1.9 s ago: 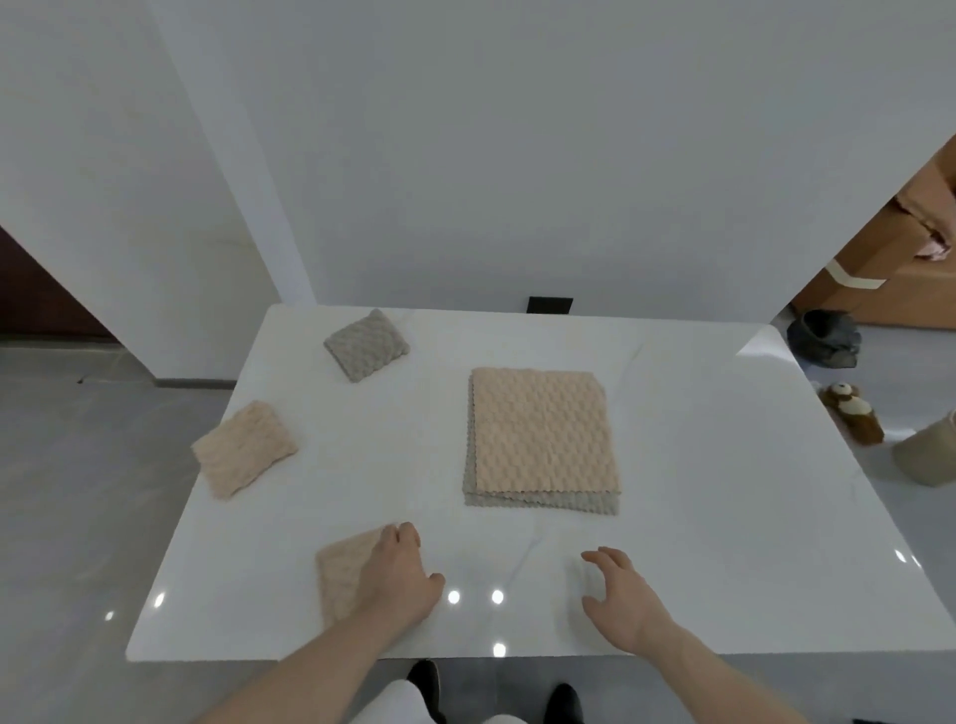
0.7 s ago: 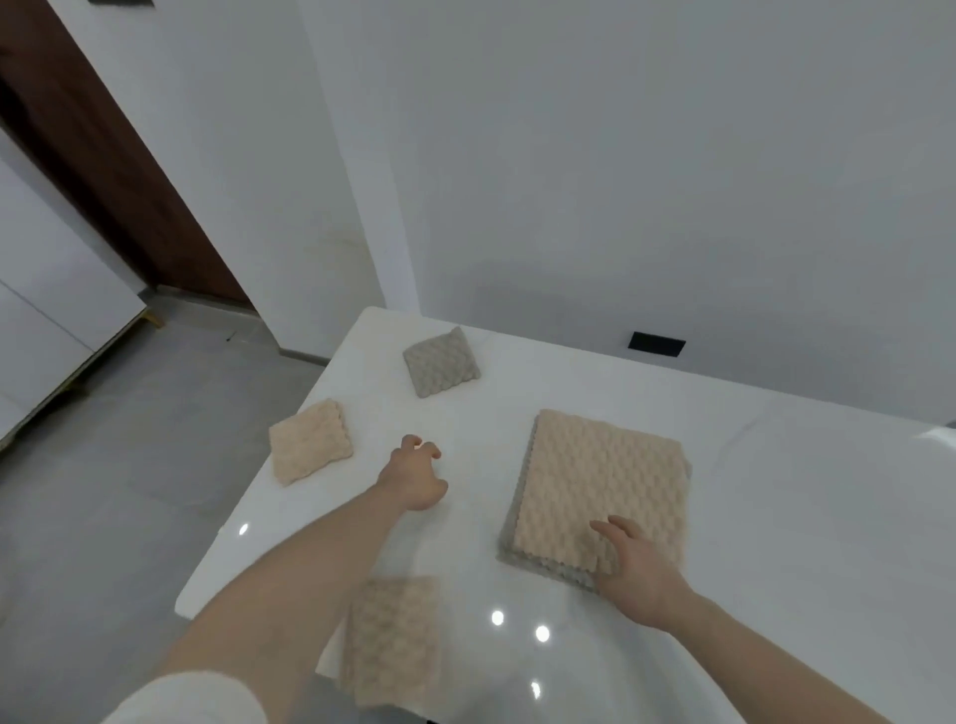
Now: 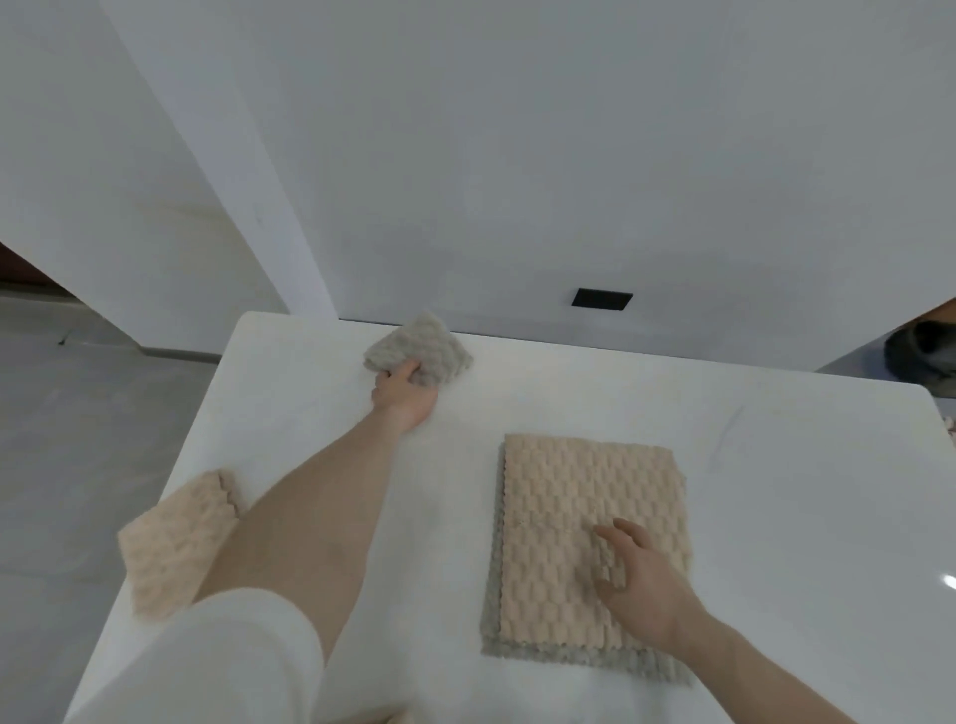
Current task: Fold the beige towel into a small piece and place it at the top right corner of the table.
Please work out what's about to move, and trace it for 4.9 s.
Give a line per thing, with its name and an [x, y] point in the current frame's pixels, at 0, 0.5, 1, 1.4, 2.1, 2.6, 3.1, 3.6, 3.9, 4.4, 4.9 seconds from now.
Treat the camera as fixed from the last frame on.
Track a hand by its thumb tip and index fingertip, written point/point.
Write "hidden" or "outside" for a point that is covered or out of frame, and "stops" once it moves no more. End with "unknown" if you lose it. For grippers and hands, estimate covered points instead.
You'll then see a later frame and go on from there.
small folded gray towel: [418, 349] [453, 349] stops
beige textured towel: [592, 540] [592, 540] [592, 540] [592, 540] [598, 540] [610, 553] [612, 554] [619, 589] [619, 625] [625, 713] outside
left hand: [437, 384]/[420, 363] [489, 454]/[478, 418] [564, 658]/[558, 610] [566, 650]/[563, 623] [519, 635]/[529, 613] [526, 648]/[539, 627] [543, 658]/[547, 624] [548, 714]/[540, 688] outside outside outside
right hand: [595, 577]/[592, 524] [634, 644]/[637, 582] [690, 711]/[674, 650] [667, 671]/[677, 630] [685, 666]/[675, 665] [730, 686]/[724, 697] [702, 687]/[695, 669] outside/[719, 719] outside outside outside

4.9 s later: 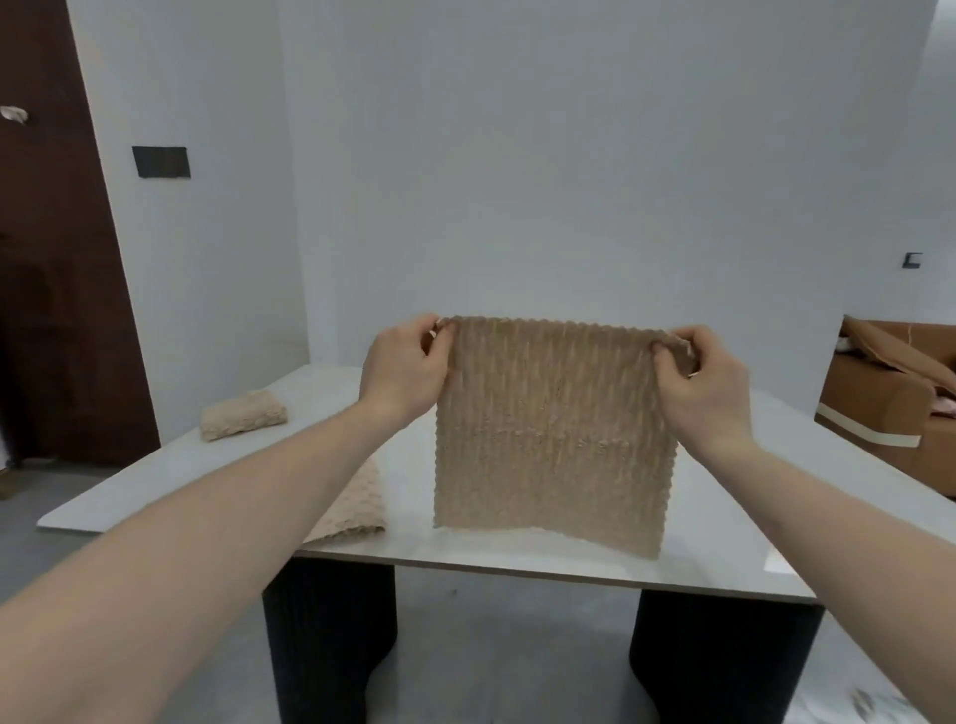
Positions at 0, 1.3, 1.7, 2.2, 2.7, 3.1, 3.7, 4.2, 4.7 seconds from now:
beige textured towel: [554, 433] [538, 492] [540, 497] [537, 501] [538, 505] [551, 511] [544, 509] [529, 512] [529, 513]
left hand: [448, 320]/[440, 356] [463, 418]/[468, 424] [454, 459]/[459, 456] [456, 493]/[449, 478] [455, 485]/[458, 470] [544, 486]/[539, 452] [551, 500]/[534, 465] [502, 493]/[470, 458] [492, 492]/[461, 458]
right hand: [662, 348]/[660, 350] [628, 444]/[612, 442] [635, 505]/[623, 507] [634, 529]/[618, 530] [621, 522]/[618, 536] [580, 487]/[582, 460] [583, 496]/[587, 468] [583, 497]/[588, 470] [589, 494]/[595, 472]

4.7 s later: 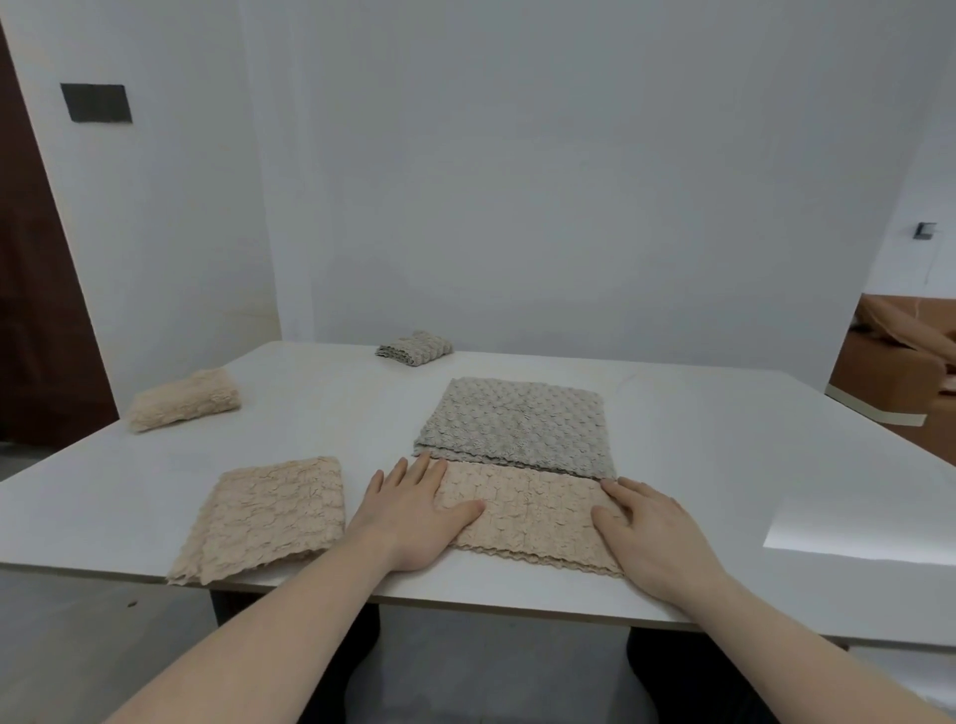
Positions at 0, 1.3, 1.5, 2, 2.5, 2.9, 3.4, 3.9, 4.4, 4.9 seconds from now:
beige textured towel: [524, 515] [532, 506] [515, 504] [483, 507] [477, 489] [471, 498] [483, 499] [481, 498] [476, 496] [479, 489]
left hand: [480, 498]/[442, 453] [449, 485]/[436, 452] [440, 477]/[439, 453] [446, 457]/[449, 486] [433, 456]/[436, 475] [422, 465]/[418, 442] [472, 488]/[464, 454] [463, 489]/[452, 453] [444, 477]/[432, 463] [448, 488]/[436, 484]
right hand: [601, 501]/[605, 470] [631, 457]/[635, 437] [585, 418]/[598, 407] [477, 444]/[477, 424] [527, 465]/[522, 449] [515, 491]/[511, 462] [503, 494]/[506, 462] [507, 498]/[509, 457] [511, 494]/[523, 443] [510, 501]/[504, 468]

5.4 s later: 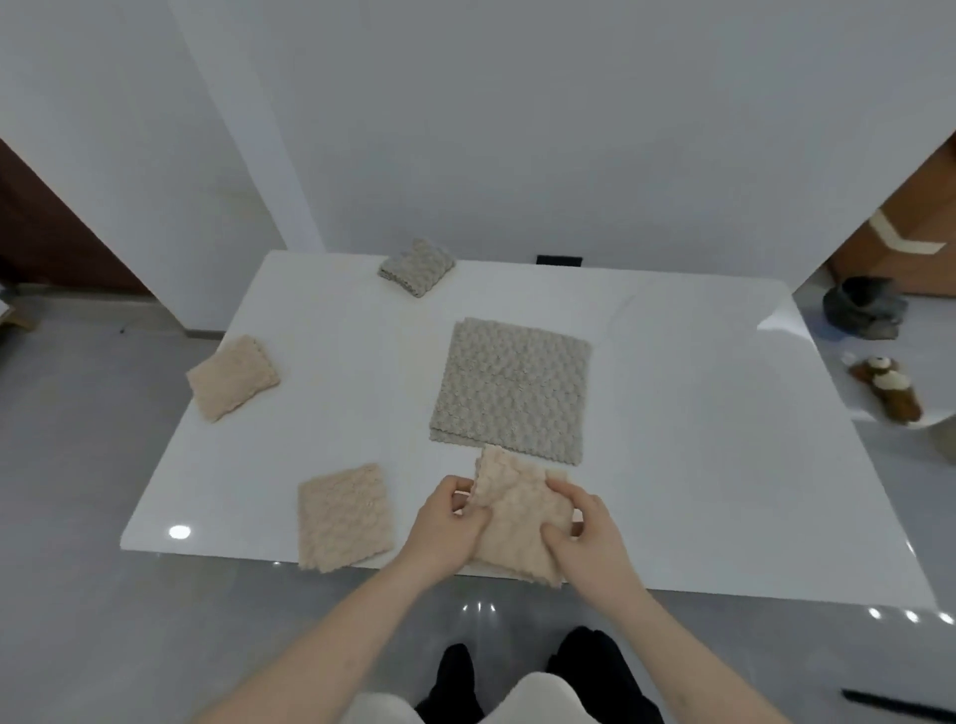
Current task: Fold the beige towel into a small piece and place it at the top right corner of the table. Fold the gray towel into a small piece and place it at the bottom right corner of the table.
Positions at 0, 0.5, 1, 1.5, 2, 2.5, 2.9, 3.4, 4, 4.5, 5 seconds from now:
beige textured towel: [518, 514] [619, 469] [684, 459] [712, 422] [770, 408] [772, 362] [757, 326] stops
gray textured towel: [514, 388] [514, 388] [514, 388] [514, 388] [514, 388] [514, 388] [514, 388] [514, 388] [514, 388] [513, 389] [546, 344]
left hand: [487, 509]/[483, 497] [600, 461]/[602, 459] [675, 450]/[669, 458] [710, 410]/[707, 425] [769, 407]/[769, 406] [793, 366]/[778, 354] [782, 361]/[762, 343] [739, 426]/[730, 412] [609, 472]/[588, 455] [568, 474]/[558, 451] [563, 352]/[568, 346]
right hand: [550, 527]/[545, 483] [672, 477]/[661, 433] [749, 459]/[725, 421] [766, 413]/[745, 380] [819, 398]/[790, 371] [813, 351]/[788, 327] [804, 336]/[778, 311] [813, 365]/[777, 345] [760, 431]/[728, 403] [732, 475]/[708, 446] [761, 470]/[738, 432]

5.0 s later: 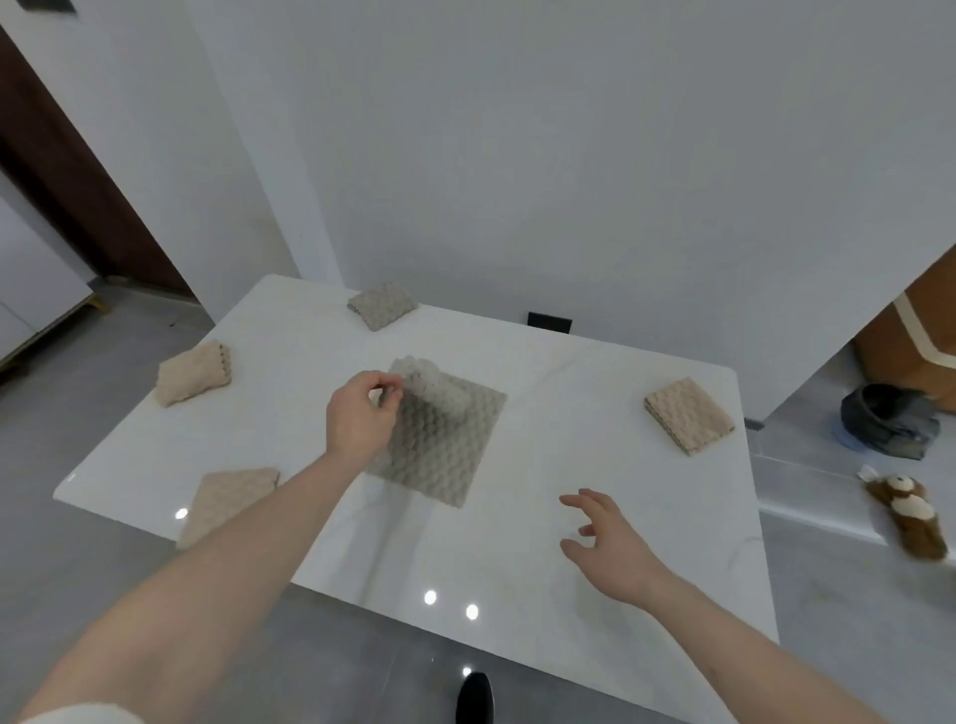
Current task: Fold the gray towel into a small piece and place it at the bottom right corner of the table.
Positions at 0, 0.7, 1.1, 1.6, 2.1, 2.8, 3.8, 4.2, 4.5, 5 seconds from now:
gray textured towel: [430, 387] [438, 551] [336, 520] [327, 527] [364, 471] [398, 486] [420, 494] [417, 500] [411, 506] [394, 540]
left hand: [396, 391]/[402, 387] [385, 489]/[407, 489] [281, 475]/[302, 472] [244, 452]/[249, 450] [253, 415]/[265, 423] [309, 492]/[316, 499] [326, 538]/[336, 531] [315, 539]/[308, 548] [308, 557]/[323, 554] [285, 598]/[293, 595]
right hand: [564, 540]/[560, 500] [437, 552]/[446, 498] [330, 523]/[332, 516] [358, 552]/[370, 562] [399, 450]/[388, 453] [423, 532]/[414, 524] [429, 565]/[427, 559] [434, 578]/[437, 593] [425, 591]/[422, 606] [410, 639]/[411, 660]

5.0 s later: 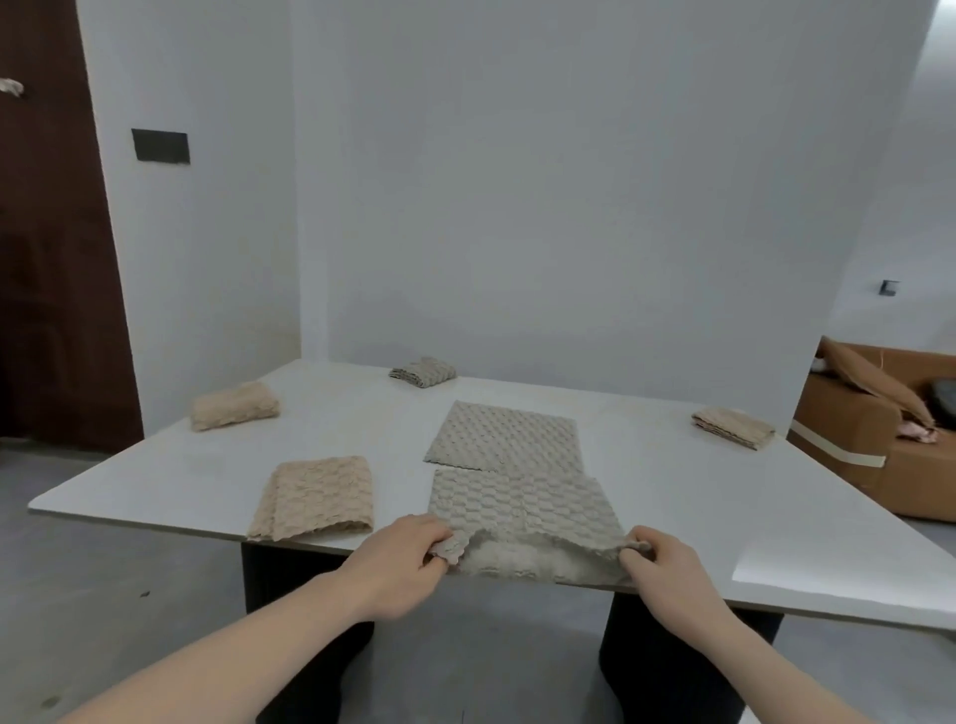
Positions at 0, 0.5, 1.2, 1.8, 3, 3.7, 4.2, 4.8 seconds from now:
gray textured towel: [527, 522] [532, 509] [522, 509] [519, 512] [534, 514] [509, 509] [517, 515] [520, 519]
left hand: [442, 551]/[444, 557] [448, 474]/[433, 498] [433, 467]/[434, 486] [434, 475]/[427, 492] [519, 496]/[523, 467] [570, 529]/[568, 493] [478, 507]/[466, 472] [474, 502]/[466, 481]
right hand: [628, 556]/[644, 574] [619, 492]/[621, 494] [605, 489]/[612, 486] [603, 489]/[616, 480] [595, 496]/[594, 485] [600, 504]/[607, 503] [602, 503]/[603, 508] [600, 484]/[610, 496]

